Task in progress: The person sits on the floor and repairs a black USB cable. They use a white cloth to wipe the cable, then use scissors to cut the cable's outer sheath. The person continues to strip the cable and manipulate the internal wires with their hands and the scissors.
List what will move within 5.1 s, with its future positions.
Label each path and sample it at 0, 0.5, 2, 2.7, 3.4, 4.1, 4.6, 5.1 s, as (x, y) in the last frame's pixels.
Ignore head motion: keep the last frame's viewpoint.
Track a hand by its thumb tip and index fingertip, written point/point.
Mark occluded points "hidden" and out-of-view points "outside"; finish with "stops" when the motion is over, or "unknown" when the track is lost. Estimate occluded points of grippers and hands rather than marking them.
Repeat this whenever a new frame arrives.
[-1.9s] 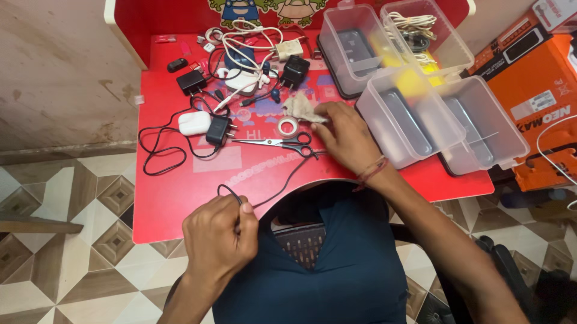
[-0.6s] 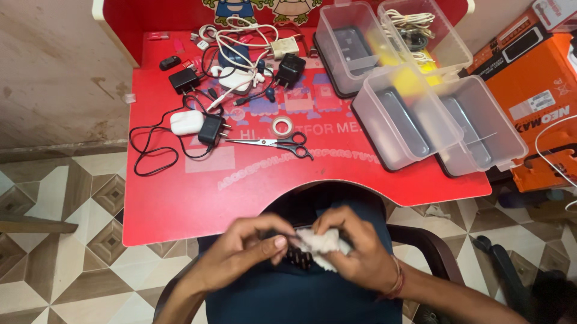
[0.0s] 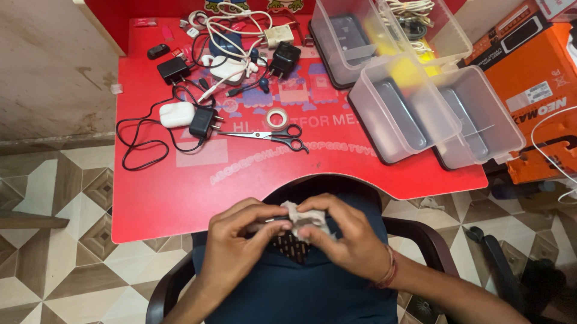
black USB cable: (280, 219) (285, 214) (296, 216) (295, 221) (291, 224) (292, 208) (266, 197) (258, 204)
white cloth: (307, 221) (310, 221) (299, 230) (296, 237) (291, 242) (285, 227) (262, 219) (241, 223)
black-handled scissors: (268, 136) (268, 136) (268, 136) (268, 136) (268, 136) (268, 136) (268, 136) (280, 143)
left hand: (281, 224)/(283, 210) (277, 222)/(281, 206) (288, 223)/(284, 213) (288, 225)/(287, 213) (286, 227)/(285, 214) (296, 225)/(298, 203) (260, 208)/(273, 187) (259, 215)/(254, 205)
right hand: (302, 233)/(304, 208) (311, 225)/(308, 206) (308, 230)/(316, 219) (305, 233)/(312, 225) (305, 238)/(309, 228) (300, 225)/(302, 215) (302, 175)/(297, 155) (319, 162)/(304, 152)

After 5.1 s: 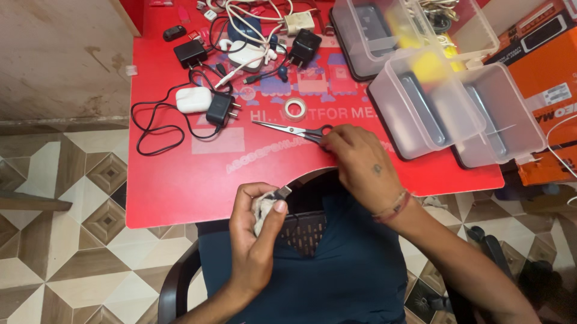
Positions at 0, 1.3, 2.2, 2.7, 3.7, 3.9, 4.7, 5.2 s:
white cloth: (263, 212) (266, 205) (268, 204) (267, 204) (265, 199) (263, 198) (266, 198) (268, 200)
black-handled scissors: (301, 132) (322, 157) (305, 206) (304, 204) (302, 213) (310, 207) (302, 206) (302, 210)
left hand: (281, 205)/(276, 194) (276, 197)/(277, 195) (279, 197)/(284, 191) (279, 197)/(283, 191) (273, 193)/(281, 187) (271, 191)/(279, 185) (275, 193)/(283, 185) (276, 190)/(286, 183)
right hand: (340, 153)/(326, 142) (359, 178)/(344, 158) (324, 249)/(306, 212) (325, 244)/(312, 204) (334, 251)/(300, 234) (329, 249)/(302, 219) (318, 248)/(310, 207) (322, 246)/(298, 233)

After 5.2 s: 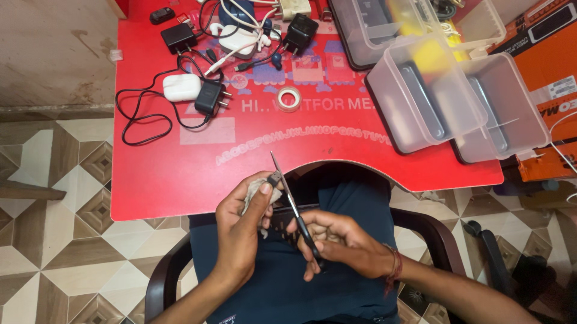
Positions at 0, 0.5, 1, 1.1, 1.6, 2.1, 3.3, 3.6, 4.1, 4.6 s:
black USB cable: (273, 180) (273, 180) (278, 181) (279, 181) (276, 183) (279, 184) (284, 185) (283, 184) (282, 186) (278, 186)
white cloth: (259, 195) (259, 195) (261, 195) (261, 196) (254, 199) (255, 200) (255, 200) (252, 201) stops
left hand: (266, 186)/(278, 178) (266, 185)/(279, 178) (274, 188)/(281, 178) (275, 188)/(281, 180) (277, 190)/(280, 183) (277, 190)/(282, 185) (278, 189)/(285, 193) (278, 190)/(281, 196) (277, 191)/(273, 203) (272, 192)/(276, 194)
right hand: (314, 245)/(290, 230) (318, 244)/(291, 220) (309, 245)/(300, 206) (309, 248)/(299, 209) (312, 251)/(294, 224) (310, 251)/(293, 216) (319, 247)/(307, 205) (321, 247)/(307, 201) (327, 241)/(315, 196) (323, 247)/(307, 204)

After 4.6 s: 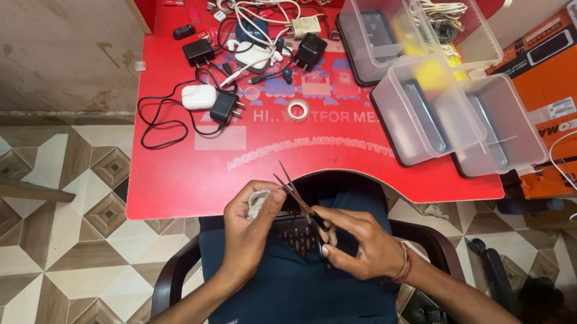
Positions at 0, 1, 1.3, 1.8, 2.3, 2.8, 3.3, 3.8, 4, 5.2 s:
black USB cable: (285, 189) (286, 190) (284, 189) (287, 191) (265, 204) stops

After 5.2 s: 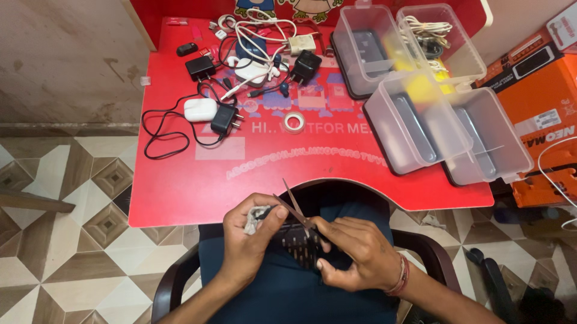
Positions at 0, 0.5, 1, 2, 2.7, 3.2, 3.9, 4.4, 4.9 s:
black USB cable: (264, 213) (271, 192) (260, 183) (283, 195) (287, 211) (287, 201) (296, 212) (300, 224) (299, 224)
white cloth: (256, 218) (259, 206) (261, 212) (293, 216) (301, 213) (297, 226) (305, 226) (307, 246) (306, 245)
black-handled scissors: (306, 223) (306, 180) (289, 148) stops
left hand: (283, 210)/(285, 210) (264, 203)/(275, 186) (250, 197)/(264, 177) (284, 210)/(287, 184) (283, 210)/(277, 188) (287, 213)/(292, 192) (291, 216)/(296, 204) (296, 226)/(303, 213) (298, 233)/(304, 220)
right hand: (321, 263)/(315, 215) (331, 202)/(326, 177) (320, 158)/(307, 144) (312, 213)/(305, 216) (324, 210)/(312, 213) (315, 222)/(301, 219) (299, 232)/(306, 217) (313, 239)/(304, 244) (309, 242)/(301, 238)

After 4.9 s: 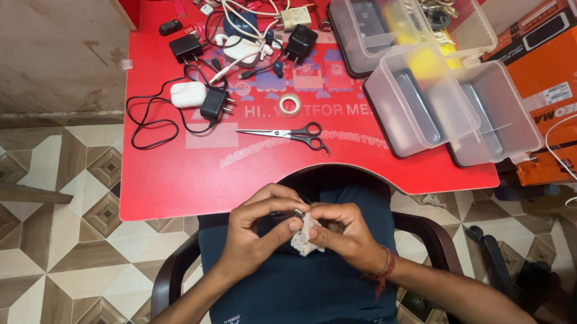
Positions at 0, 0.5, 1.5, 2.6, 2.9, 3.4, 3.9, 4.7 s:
black USB cable: (298, 214) (307, 207) (277, 187) (263, 186) (266, 186) (270, 185) (273, 189) (250, 183)
white cloth: (306, 235) (308, 225) (274, 212) (254, 200) (255, 199) (257, 198) (258, 202) (243, 199)
black-handled scissors: (288, 134) (288, 134) (288, 134) (296, 150) (298, 152) (290, 153) (292, 164) (282, 180)
left hand: (297, 224)/(303, 211) (307, 224)/(314, 199) (268, 197)/(285, 183) (260, 192)/(272, 180) (264, 191)/(274, 180) (268, 191)/(277, 181) (271, 192)/(280, 187) (258, 189)/(257, 171)
right hand: (309, 232)/(301, 228) (306, 227)/(311, 218) (294, 237)/(286, 212) (325, 173)/(321, 162) (320, 178)/(318, 150) (307, 184)/(314, 145) (304, 188)/(309, 142) (294, 215)/(287, 172)

